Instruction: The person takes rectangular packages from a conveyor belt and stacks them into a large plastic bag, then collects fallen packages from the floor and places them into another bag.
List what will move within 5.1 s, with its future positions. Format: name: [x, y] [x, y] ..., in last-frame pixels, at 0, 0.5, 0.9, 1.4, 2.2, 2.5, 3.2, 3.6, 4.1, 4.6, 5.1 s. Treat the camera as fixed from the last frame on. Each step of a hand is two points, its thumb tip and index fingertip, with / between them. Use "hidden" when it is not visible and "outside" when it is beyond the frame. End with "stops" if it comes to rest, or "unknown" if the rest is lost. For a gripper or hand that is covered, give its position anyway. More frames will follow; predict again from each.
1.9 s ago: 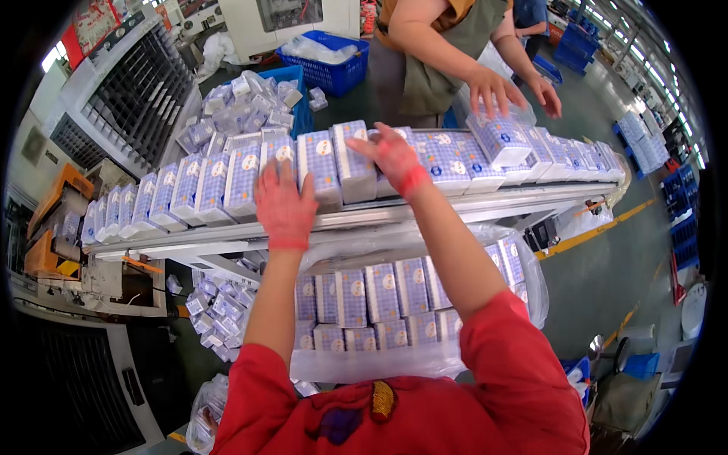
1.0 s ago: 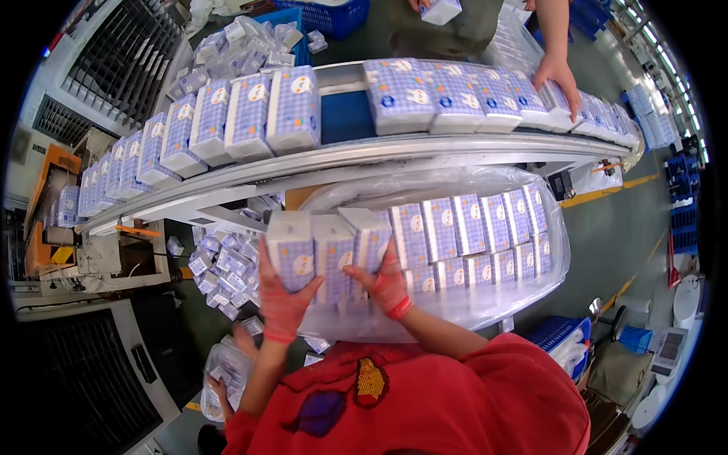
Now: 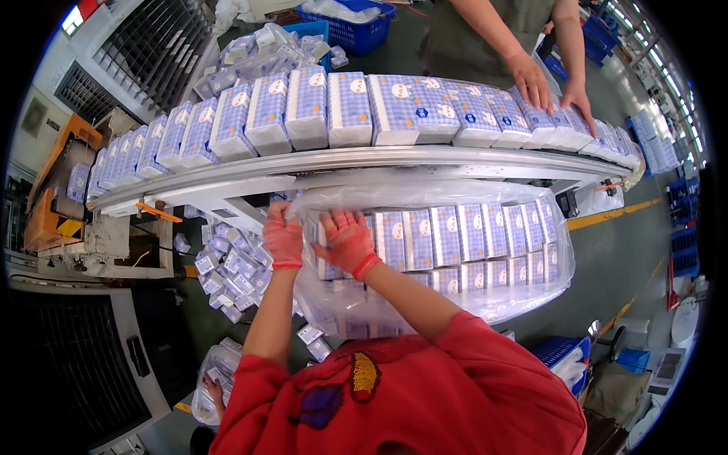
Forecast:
large clear plastic bag: [430, 253] [440, 258] [429, 262] [421, 251] [452, 251] [463, 259] [432, 246] stops
bunch of three purple tissue packs: [344, 245] [368, 241] stops
row of purple tissue packs: hidden hidden hidden hidden hidden hidden [263, 113] [298, 97] [343, 94] [372, 76] [524, 275]
left hand: [294, 217]/[289, 213] [313, 272]/[307, 264] [269, 260]/[271, 257] [527, 220]/[524, 190] [452, 278]/[450, 251] [334, 309]/[306, 286] [323, 198]/[323, 156] [309, 121]/[310, 92] [256, 115]/[231, 104] [206, 102]/[195, 91] [429, 303]/[389, 255]
right hand: [316, 243]/[325, 218] [337, 268]/[344, 239] [556, 216]/[570, 210] [529, 233]/[532, 226] [592, 268]/[592, 260] [612, 249]/[618, 237] [474, 160]/[481, 134] [399, 118]/[424, 74] [409, 92]/[439, 80] [438, 88]/[473, 56] [554, 278]/[573, 245]

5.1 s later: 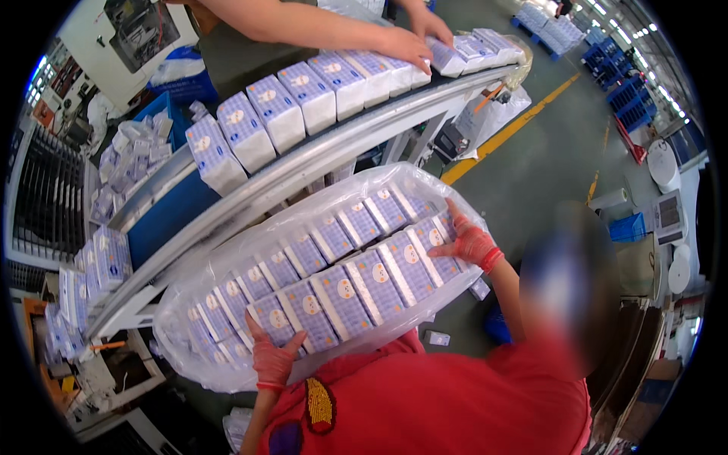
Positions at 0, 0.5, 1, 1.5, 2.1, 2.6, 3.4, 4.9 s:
large clear plastic bag: [324, 276] [325, 279] [283, 297] [283, 297] [283, 297] [283, 297] [283, 297] [273, 307]
row of purple tissue packs: [353, 290] [356, 290] [339, 304] stops
single purple tissue pack: hidden hidden [83, 280] [92, 233] [172, 157] [204, 132] [228, 112] hidden
bunch of three purple tissue packs: hidden hidden hidden hidden [122, 236] [137, 225] [172, 196] [282, 322]
left hand: [296, 340]/[241, 314] [281, 355]/[256, 342] [193, 330]/[187, 311] [113, 231]/[81, 211] [187, 201]/[172, 172] [150, 224]/[137, 211] [151, 216]/[133, 211] [163, 383]/[148, 371]
right hand: [434, 251]/[452, 196] [462, 286]/[463, 271] [283, 236]/[281, 216] [102, 224]/[124, 178] [181, 149]/[201, 107] [194, 133]/[208, 101] [153, 196]/[185, 158] [221, 389]/[203, 362]

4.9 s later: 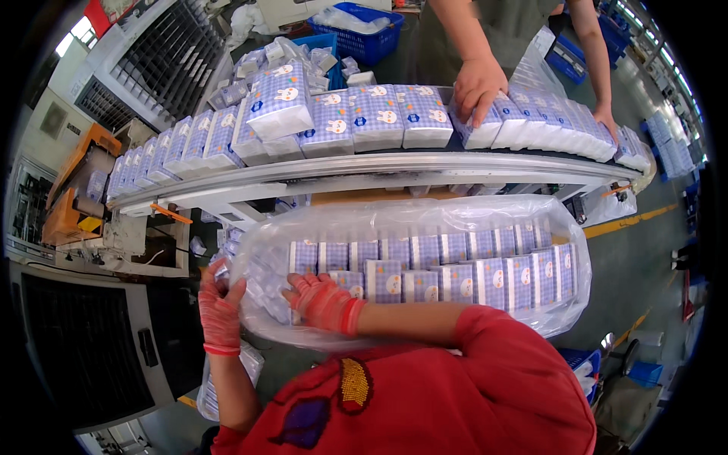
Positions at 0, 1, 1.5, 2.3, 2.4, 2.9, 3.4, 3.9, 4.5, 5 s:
large clear plastic bag: [409, 267] [413, 270] [413, 270] [413, 270] [413, 270] [413, 270] [413, 270] [413, 270] [413, 270] [483, 244]
single purple tissue pack: [280, 100] [417, 97] hidden hidden hidden hidden hidden hidden hidden hidden
bunch of three purple tissue packs: [381, 287] [357, 305] stops
row of purple tissue packs: hidden [231, 137] [258, 126] [315, 119] [325, 117] [419, 113] [485, 102] [542, 216] [531, 221] [515, 227]
left hand: [239, 285]/[226, 264] [313, 147]/[296, 114] [281, 143]/[268, 116] [235, 138]/[205, 124] [243, 134]/[212, 120] [319, 119]/[306, 102] [407, 95]/[371, 66] [483, 235]/[445, 191] [465, 235]/[438, 197] [450, 225]/[424, 201]
right hand: [296, 321]/[289, 285] [395, 98]/[400, 66] [362, 108]/[401, 90] [389, 109]/[437, 83] [399, 102]/[447, 83] [468, 103]/[485, 87] [516, 107]/[521, 93] [577, 219]/[570, 198] [556, 210]/[564, 200] [563, 197]/[566, 184]

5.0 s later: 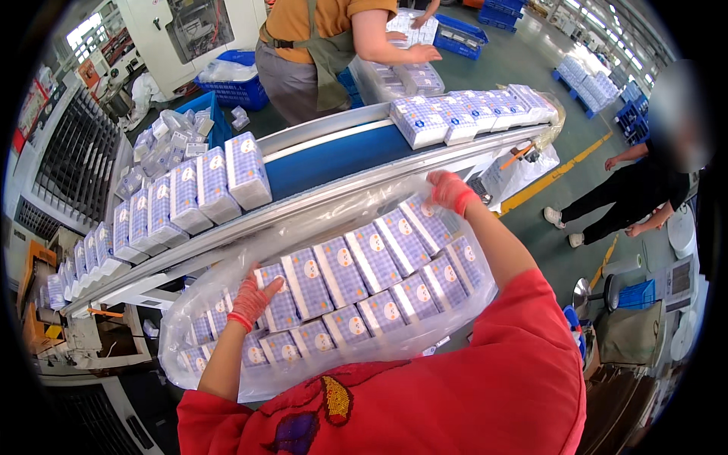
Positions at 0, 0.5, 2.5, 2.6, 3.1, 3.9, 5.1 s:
large clear plastic bag: [330, 290] [307, 301] [268, 322] [268, 322] [268, 322] [244, 335] [238, 331]
row of purple tissue packs: [353, 267] [340, 269] [267, 312] stops
bunch of four purple tissue packs: hidden hidden [232, 302] [233, 312] [203, 322] [171, 328] [170, 332]
left hand: [281, 284]/[258, 263] [306, 267]/[272, 260] [200, 310]/[195, 287] [204, 328]/[176, 296] [165, 320]/[160, 310] [142, 359]/[128, 345] [154, 248]/[136, 220]
right hand: [424, 205]/[428, 187] [445, 255]/[457, 242] [244, 309]/[274, 259] [251, 311]/[267, 274] [164, 338]/[161, 302] [144, 340]/[139, 313] [230, 225]/[242, 157]

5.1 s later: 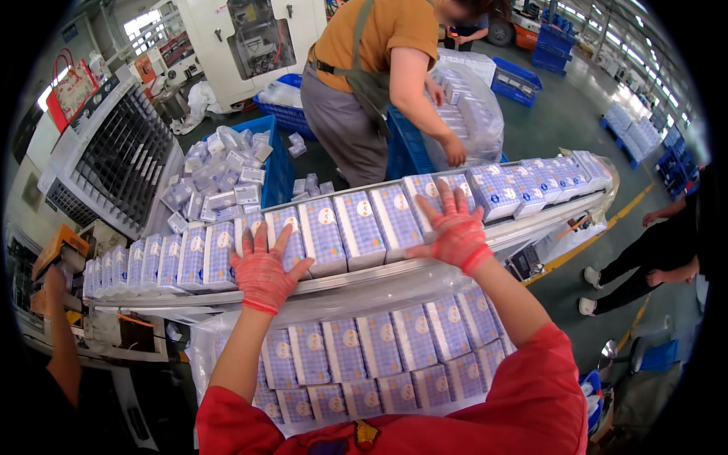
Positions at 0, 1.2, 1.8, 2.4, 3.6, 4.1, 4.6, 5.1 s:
large clear plastic bag: [364, 353] [364, 353] [364, 353] [364, 353] [478, 370] [405, 372] stops
row of purple tissue packs: [262, 248] [327, 229] [315, 229] [322, 220] [518, 375] [513, 344] [508, 375] [490, 376]
left hand: [306, 262]/[284, 226] [309, 235]/[268, 210] [278, 238]/[243, 215] [241, 230]/[202, 186] [316, 410]/[318, 389] [486, 340]/[488, 311] [380, 434]/[375, 401] outside
right hand: [413, 250]/[429, 191] [466, 187]/[486, 162] [372, 218]/[412, 184] [398, 215]/[441, 154] [581, 356]/[581, 348] [531, 328]/[515, 302] [477, 379]/[470, 340] [400, 408]/[388, 379]

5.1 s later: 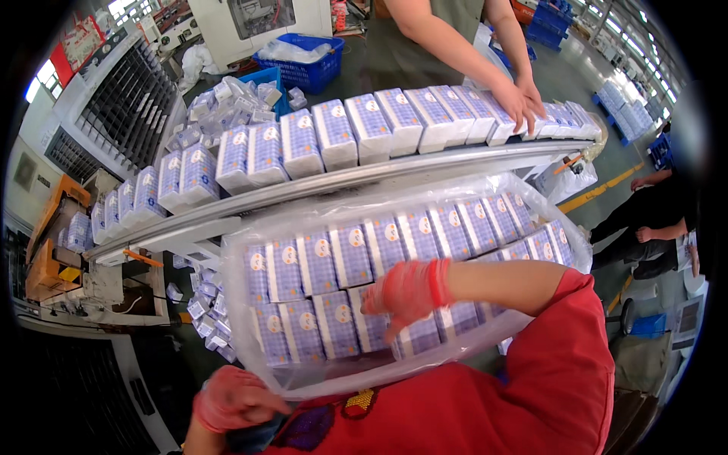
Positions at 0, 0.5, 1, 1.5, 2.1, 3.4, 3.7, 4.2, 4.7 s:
row of purple tissue packs: [478, 296] [507, 273] stops
bunch of four purple tissue packs: [287, 146] [294, 151] [270, 192] [331, 325] [322, 333] [314, 322] stops
row of purple tissue packs: hidden hidden hidden hidden hidden [258, 156] [266, 140] [459, 226] [430, 228]
left hand: [272, 409]/[282, 401] [274, 151]/[236, 138] [225, 227]/[160, 178] [257, 339]/[239, 312] [177, 335]/[164, 306] [197, 180]/[185, 158] [191, 173]/[173, 149] [390, 277]/[345, 193] [327, 208]/[325, 198]
right hand: [379, 327]/[367, 296] [313, 127]/[348, 107] [323, 186]/[358, 123] [289, 317]/[280, 268] [273, 353]/[247, 309] [297, 138]/[335, 109] [307, 126]/[339, 93] [536, 203]/[545, 167] [512, 184]/[505, 180]

